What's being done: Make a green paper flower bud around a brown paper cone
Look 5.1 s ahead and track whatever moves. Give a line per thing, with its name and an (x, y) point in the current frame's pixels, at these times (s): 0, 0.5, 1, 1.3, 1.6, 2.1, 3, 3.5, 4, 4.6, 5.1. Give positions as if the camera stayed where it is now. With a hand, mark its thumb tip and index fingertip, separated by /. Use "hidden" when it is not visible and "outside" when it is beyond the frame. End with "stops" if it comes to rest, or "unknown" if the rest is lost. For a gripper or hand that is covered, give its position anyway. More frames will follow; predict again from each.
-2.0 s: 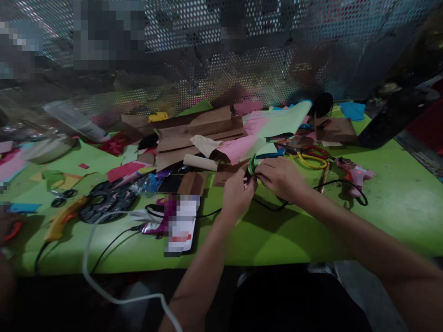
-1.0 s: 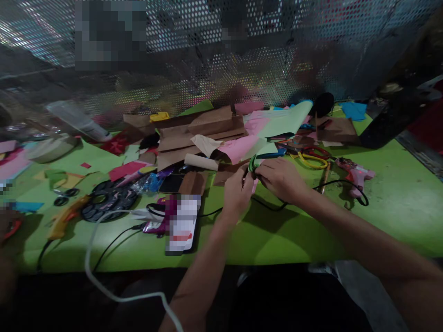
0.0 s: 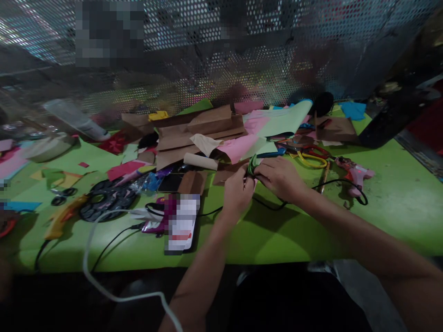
green paper flower bud on brown cone: (252, 167) (251, 166) (252, 165) (252, 164) (250, 165) (245, 163) (252, 163) (248, 162) (245, 161) (248, 164) (249, 166)
pink hot glue gun: (356, 173) (356, 173) (356, 173) (356, 173) (356, 173) (356, 173) (356, 173) (357, 172) (399, 158) (306, 172) (292, 171)
right hand: (256, 174)/(257, 176) (258, 173)/(257, 176) (258, 172)/(259, 176) (258, 171)/(259, 175) (260, 170)/(259, 169) (264, 170)/(258, 168) (350, 182)/(364, 180) (344, 179)/(357, 188) (378, 172)/(383, 169) (297, 186)/(294, 187) (285, 184)/(274, 169)

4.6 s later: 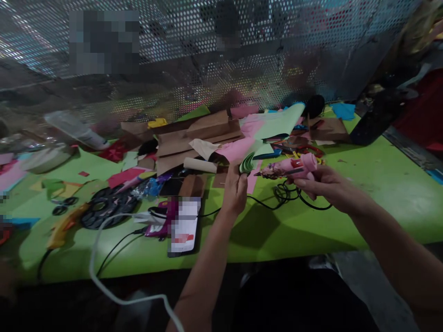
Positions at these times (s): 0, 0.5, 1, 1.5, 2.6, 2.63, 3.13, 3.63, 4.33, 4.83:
pink hot glue gun: (296, 167) (285, 167) (284, 169) (286, 166) (286, 171) (286, 171) (306, 165) (331, 170) (364, 178) (364, 178)
right hand: (292, 182)/(290, 184) (280, 181)/(270, 168) (279, 183)/(267, 172) (281, 180)/(270, 169) (280, 187)/(268, 174) (280, 186)/(268, 174) (302, 178)/(301, 182) unknown

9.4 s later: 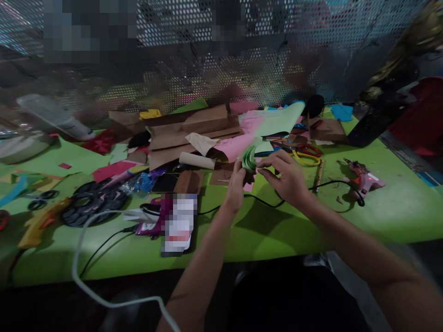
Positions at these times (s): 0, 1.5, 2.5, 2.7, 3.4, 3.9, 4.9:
left hand: (245, 168)/(250, 167) (245, 166)/(250, 167) (255, 178)/(252, 170) (255, 177)/(252, 170) (256, 174)/(252, 167) (253, 177)/(252, 162) (258, 171)/(249, 166)
right hand: (260, 168)/(256, 170) (258, 170)/(257, 174) (262, 169)/(260, 172) (261, 168)/(260, 172) (261, 170)/(265, 170) (265, 167)/(269, 168) (282, 162)/(283, 163)

